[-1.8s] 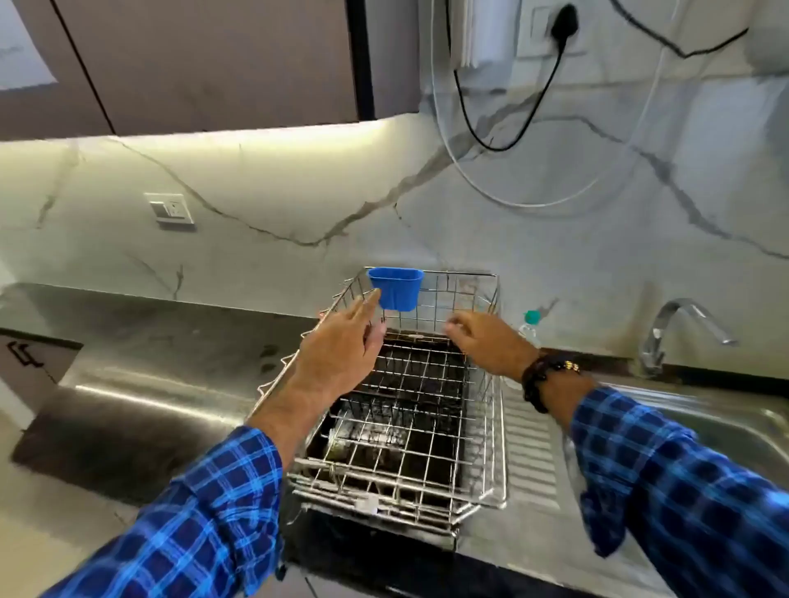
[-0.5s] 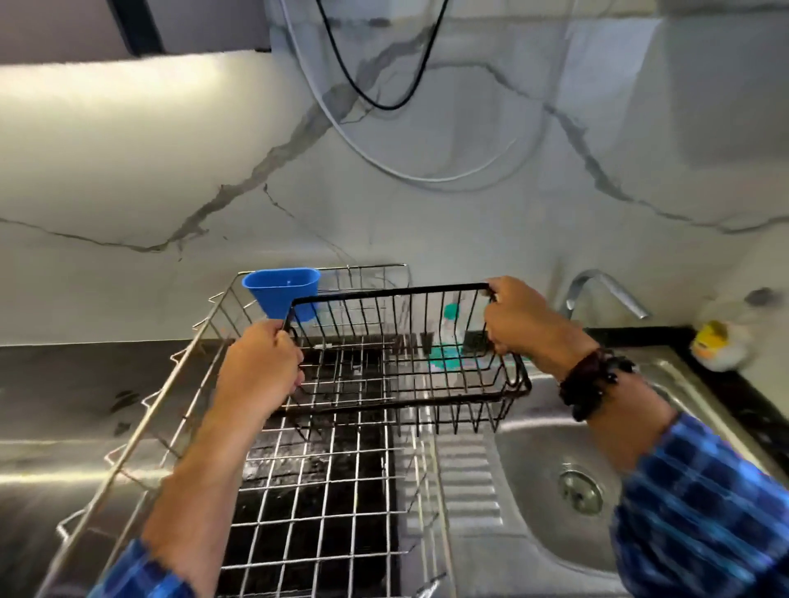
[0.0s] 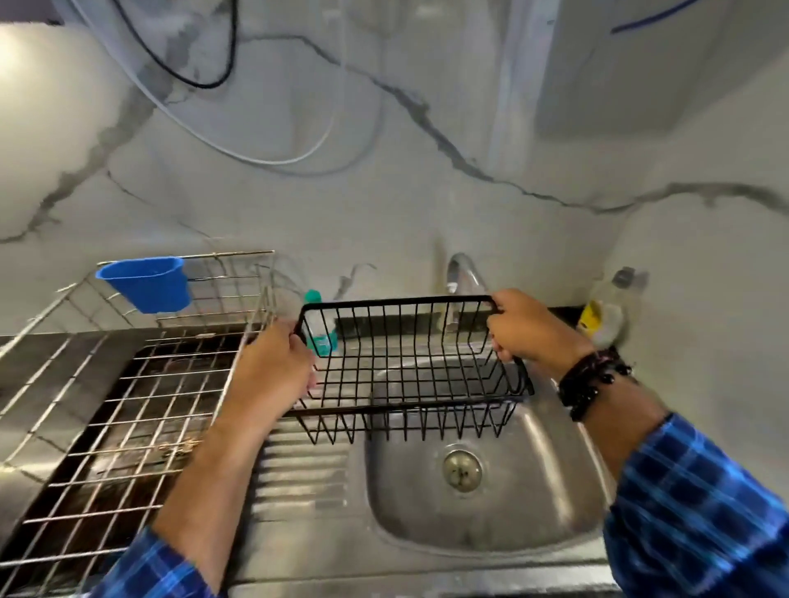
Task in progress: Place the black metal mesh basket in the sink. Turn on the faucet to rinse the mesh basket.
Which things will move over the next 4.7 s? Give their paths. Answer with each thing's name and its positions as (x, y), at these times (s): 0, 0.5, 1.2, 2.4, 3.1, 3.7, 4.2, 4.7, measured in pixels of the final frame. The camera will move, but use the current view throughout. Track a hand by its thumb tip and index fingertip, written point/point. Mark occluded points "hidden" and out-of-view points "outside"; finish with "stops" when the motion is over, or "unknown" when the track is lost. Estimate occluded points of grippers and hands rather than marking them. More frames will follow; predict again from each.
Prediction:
black wire mesh basket: (407, 366) (485, 417) (465, 433) (471, 421) (471, 421) (481, 414) (513, 365) (511, 353)
left hand: (294, 335)/(311, 327) (416, 404)/(400, 382) (414, 438)/(398, 413) (455, 309)/(452, 307) (410, 393)/(397, 401) (436, 424)/(434, 415) (439, 346)/(466, 368) (442, 336)/(460, 359)
right hand: (497, 326)/(472, 299) (553, 407)/(550, 377) (520, 420)/(520, 420) (531, 432)/(523, 429) (530, 428)/(538, 418) (540, 442)/(531, 422) (508, 366)/(506, 336) (500, 339)/(488, 342)

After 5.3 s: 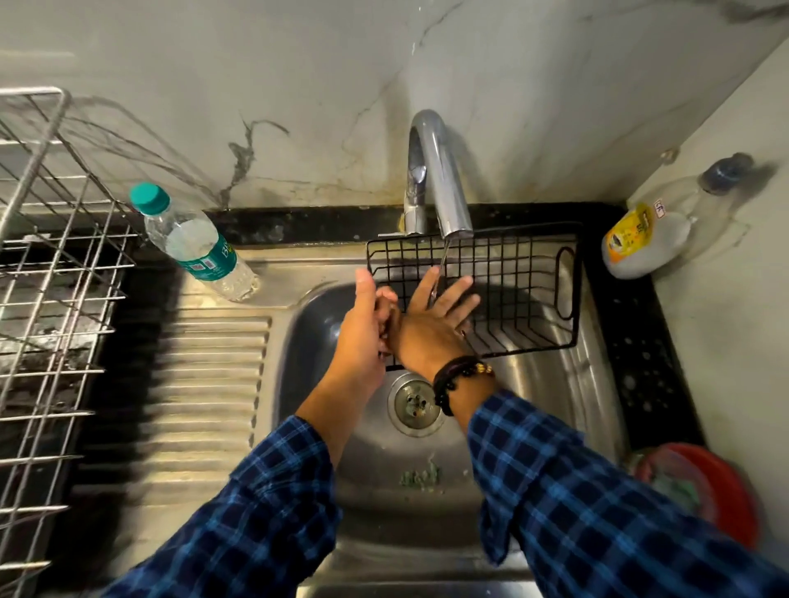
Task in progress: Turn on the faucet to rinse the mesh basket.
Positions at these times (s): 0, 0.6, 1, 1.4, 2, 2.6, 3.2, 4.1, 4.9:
black wire mesh basket: (478, 293) (478, 288) (465, 243) (458, 261) (499, 351) (489, 375) (471, 341) (384, 281) (469, 298)
left hand: (369, 267)/(401, 303) (346, 246)/(385, 286) (333, 238)/(382, 261) (335, 248)/(377, 270) (398, 284)/(426, 334) (389, 321)/(386, 358) (368, 298)/(374, 337) (337, 199)/(340, 259) (361, 267)/(384, 300)
right hand: (385, 304)/(436, 269) (401, 354)/(408, 354) (381, 326)/(395, 291) (432, 308)/(469, 295) (425, 288)/(416, 302) (408, 319)/(410, 332) (417, 305)/(427, 320) (431, 322)/(433, 305) (490, 305)/(506, 275)

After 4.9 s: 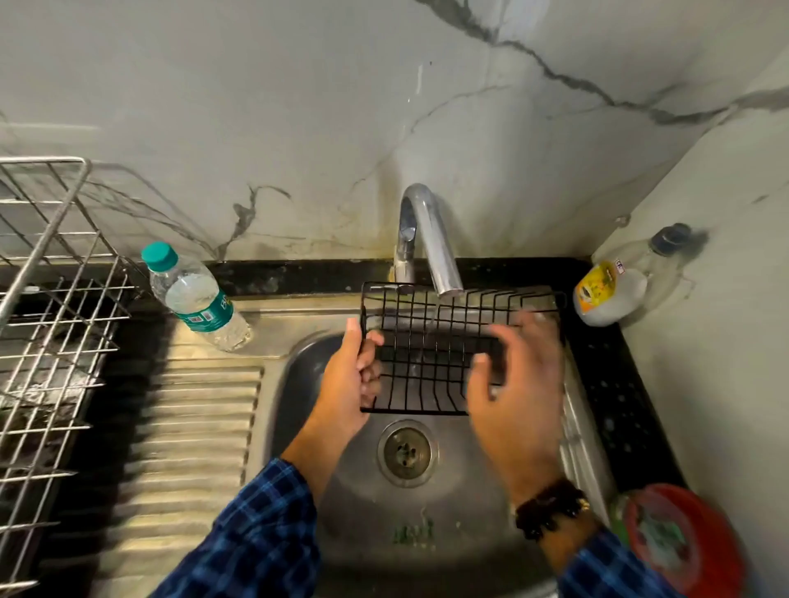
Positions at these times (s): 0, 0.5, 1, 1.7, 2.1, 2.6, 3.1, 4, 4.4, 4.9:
black wire mesh basket: (459, 349) (500, 341) (489, 341) (473, 329) (456, 345) (434, 344) (454, 350) (435, 362) (446, 378) (446, 361)
left hand: (356, 320)/(378, 351) (389, 324)/(415, 350) (408, 368)/(407, 318) (431, 354)/(443, 352) (417, 376)/(437, 370) (304, 319)/(347, 318) (354, 318)/(371, 318) (369, 325)/(379, 313) (356, 330)/(370, 319) (365, 306)/(374, 331)
right hand: (478, 356)/(491, 328) (576, 362)/(582, 347) (541, 358)/(549, 333) (525, 353)/(538, 312) (522, 383)/(530, 338) (512, 378)/(515, 322) (563, 336)/(527, 321) (460, 324)/(454, 325) (474, 332)/(488, 361) (486, 323)/(505, 317)

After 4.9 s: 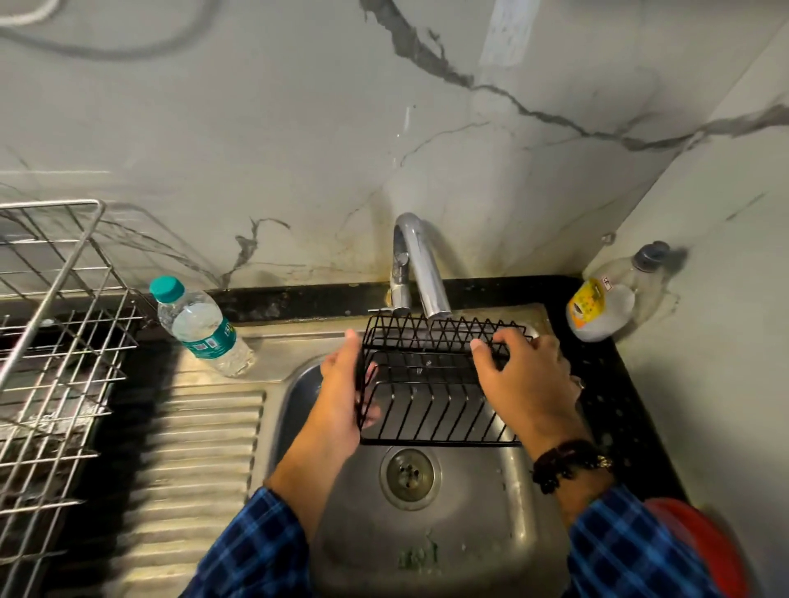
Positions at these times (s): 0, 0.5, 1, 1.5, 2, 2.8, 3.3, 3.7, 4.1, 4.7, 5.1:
black wire mesh basket: (441, 380) (438, 380) (438, 383) (440, 380) (412, 400) (417, 414) (439, 392) (443, 400) (437, 404) (403, 422) (420, 403)
left hand: (361, 329)/(371, 353) (388, 317)/(403, 344) (378, 326)/(396, 354) (368, 333)/(384, 360) (343, 347)/(378, 390) (394, 383)/(399, 406) (361, 334)/(369, 377) (462, 310)/(459, 341) (420, 310)/(420, 345) (399, 313)/(414, 364) (372, 330)/(392, 378)
right hand: (478, 342)/(497, 335) (498, 321)/(503, 338) (427, 337)/(426, 301) (454, 345)/(450, 300) (417, 370)/(425, 390) (448, 319)/(457, 323) (526, 341)/(512, 353) (512, 392)/(492, 401) (524, 379)/(494, 386) (430, 339)/(416, 337) (460, 324)/(443, 348)

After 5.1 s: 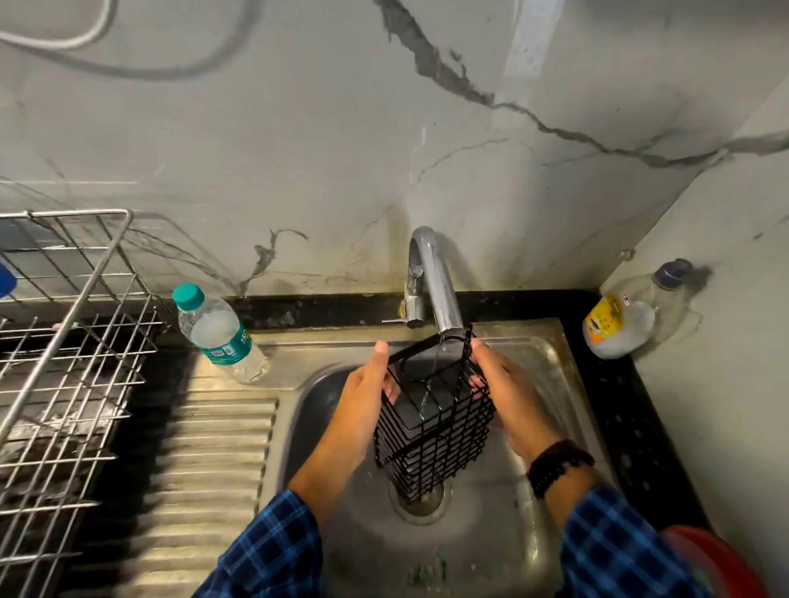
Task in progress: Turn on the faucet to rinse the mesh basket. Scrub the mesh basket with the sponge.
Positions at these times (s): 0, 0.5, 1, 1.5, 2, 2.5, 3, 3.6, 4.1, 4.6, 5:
black wire mesh basket: (434, 417) (424, 423) (426, 391) (411, 450) (438, 410) (411, 440) (456, 457) (459, 488) (451, 534) (483, 572) outside
small green sponge: (689, 580) (689, 580) (689, 580) (689, 580) (689, 580) (689, 580) (689, 580) (680, 575) (673, 571) (686, 570) (477, 493)
left hand: (387, 342)/(405, 391) (420, 333)/(416, 374) (344, 337)/(365, 366) (420, 323)/(436, 362) (391, 352)/(414, 402) (430, 351)/(445, 371) (335, 400)/(338, 404) (354, 463)/(361, 473) (280, 576)/(339, 532) (284, 586)/(342, 542) (349, 575)/(388, 528)
right hand: (476, 338)/(457, 362) (476, 353)/(466, 354) (483, 334)/(495, 339) (434, 340)/(426, 341) (498, 327)/(475, 337) (452, 372)/(440, 386) (545, 427)/(515, 417) (604, 441)/(561, 444) (681, 589)/(676, 551) (683, 570)/(692, 571) (472, 503)/(474, 467)

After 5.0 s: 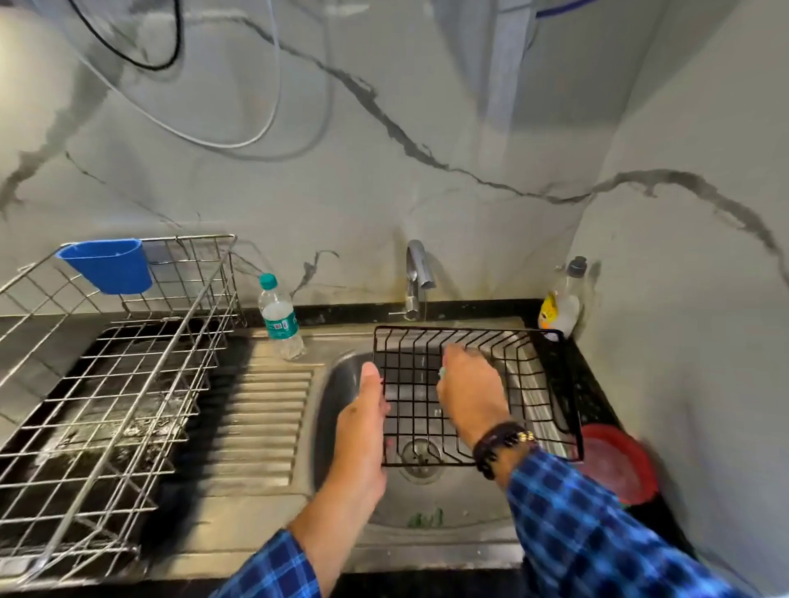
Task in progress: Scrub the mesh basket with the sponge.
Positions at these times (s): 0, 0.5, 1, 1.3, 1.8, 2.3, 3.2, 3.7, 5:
black wire mesh basket: (475, 397) (444, 376) (445, 356) (444, 355) (443, 339) (453, 343) (441, 351) (468, 339) (443, 309)
small green sponge: (444, 372) (447, 380) (449, 387) (451, 392) (435, 381) (446, 352) (464, 305) (396, 288) hidden
left hand: (369, 365)/(389, 374) (341, 359)/(365, 361) (345, 349)/(371, 349) (344, 351)/(369, 343) (343, 330)/(372, 328) (361, 323)/(392, 340) (338, 342)/(369, 349) (347, 310)/(389, 324) (323, 313)/(372, 325)
right hand: (440, 375)/(442, 357) (467, 369)/(464, 362) (440, 385)/(439, 379) (455, 388)/(456, 384) (433, 378)/(436, 373) (383, 375)/(379, 380) (472, 309)/(473, 308) (393, 305)/(392, 292) (369, 364)/(359, 353)

